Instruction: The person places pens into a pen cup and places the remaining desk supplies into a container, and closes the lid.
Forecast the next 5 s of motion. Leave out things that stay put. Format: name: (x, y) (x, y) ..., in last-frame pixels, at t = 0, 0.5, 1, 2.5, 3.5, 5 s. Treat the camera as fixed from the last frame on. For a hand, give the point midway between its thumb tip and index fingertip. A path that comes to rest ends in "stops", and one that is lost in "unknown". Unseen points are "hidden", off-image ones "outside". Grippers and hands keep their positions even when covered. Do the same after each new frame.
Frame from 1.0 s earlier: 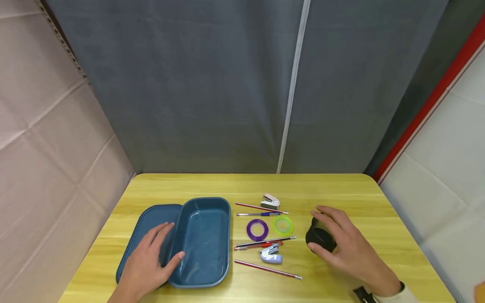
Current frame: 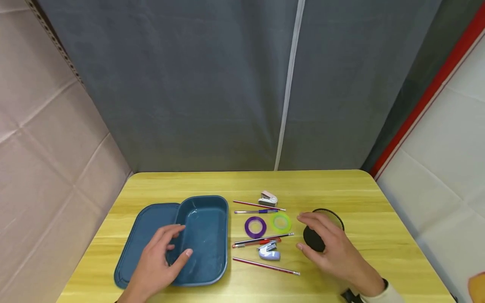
left hand: (188, 240) (214, 247) (235, 258) (273, 271) (268, 278) (267, 278)
right hand: (298, 234) (310, 230) (316, 227) (322, 223) stops

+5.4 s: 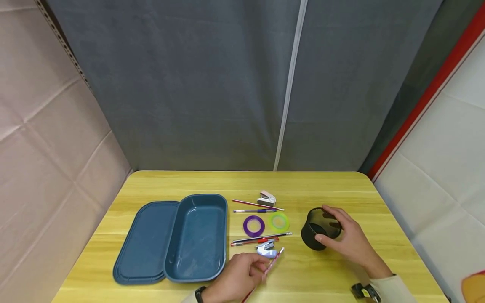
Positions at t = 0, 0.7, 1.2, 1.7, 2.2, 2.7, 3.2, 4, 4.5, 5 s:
red striped pencil: (264, 275) (271, 262) (283, 248) (292, 225) (303, 204) (309, 197) (311, 210) (311, 219) stops
left hand: (267, 275) (278, 255) (290, 240) (295, 218) (303, 196) (310, 192) (315, 204) (312, 210) (311, 211) (307, 212)

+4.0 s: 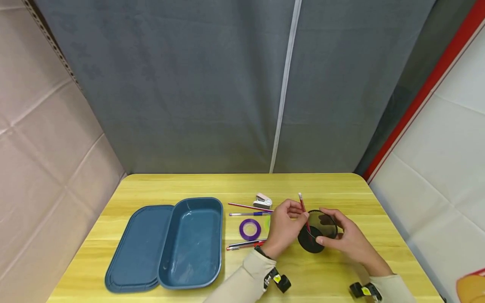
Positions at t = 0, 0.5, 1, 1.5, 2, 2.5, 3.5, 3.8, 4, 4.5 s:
left hand: (308, 213) (308, 213) (303, 214) (288, 216) (277, 223) (264, 234) (258, 243) (261, 247) stops

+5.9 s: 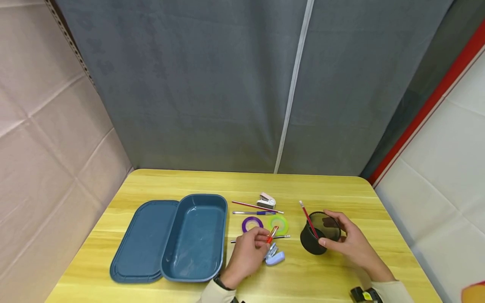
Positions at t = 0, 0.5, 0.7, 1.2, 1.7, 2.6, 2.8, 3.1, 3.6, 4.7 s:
red capped pen: (266, 248) (272, 248) (275, 246) (282, 235) (295, 223) (310, 220) (310, 222) (310, 224) (319, 228) (319, 228)
left hand: (271, 243) (276, 238) (279, 233) (285, 223) (297, 213) (310, 210) (311, 213) (313, 218) (313, 221) (298, 223)

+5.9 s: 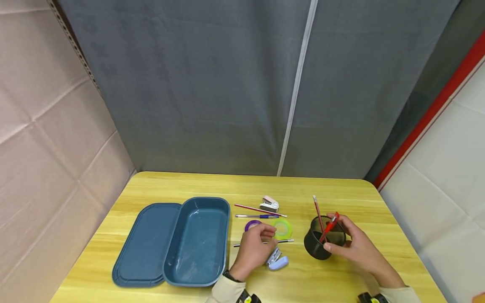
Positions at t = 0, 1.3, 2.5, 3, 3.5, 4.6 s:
black pencil: (265, 242) (261, 246) (268, 259) stops
left hand: (277, 238) (272, 243) (276, 248) (277, 252) (274, 249) (274, 241)

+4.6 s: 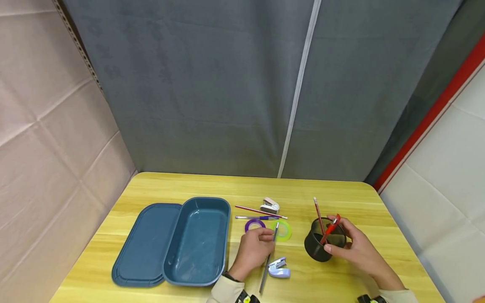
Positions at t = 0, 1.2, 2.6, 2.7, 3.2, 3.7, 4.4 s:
black pencil: (269, 257) (287, 237) (311, 212) (312, 213) (314, 225) (315, 229) (314, 229)
left hand: (275, 242) (288, 219) (310, 202) (312, 204) (314, 213) (312, 218) (299, 217)

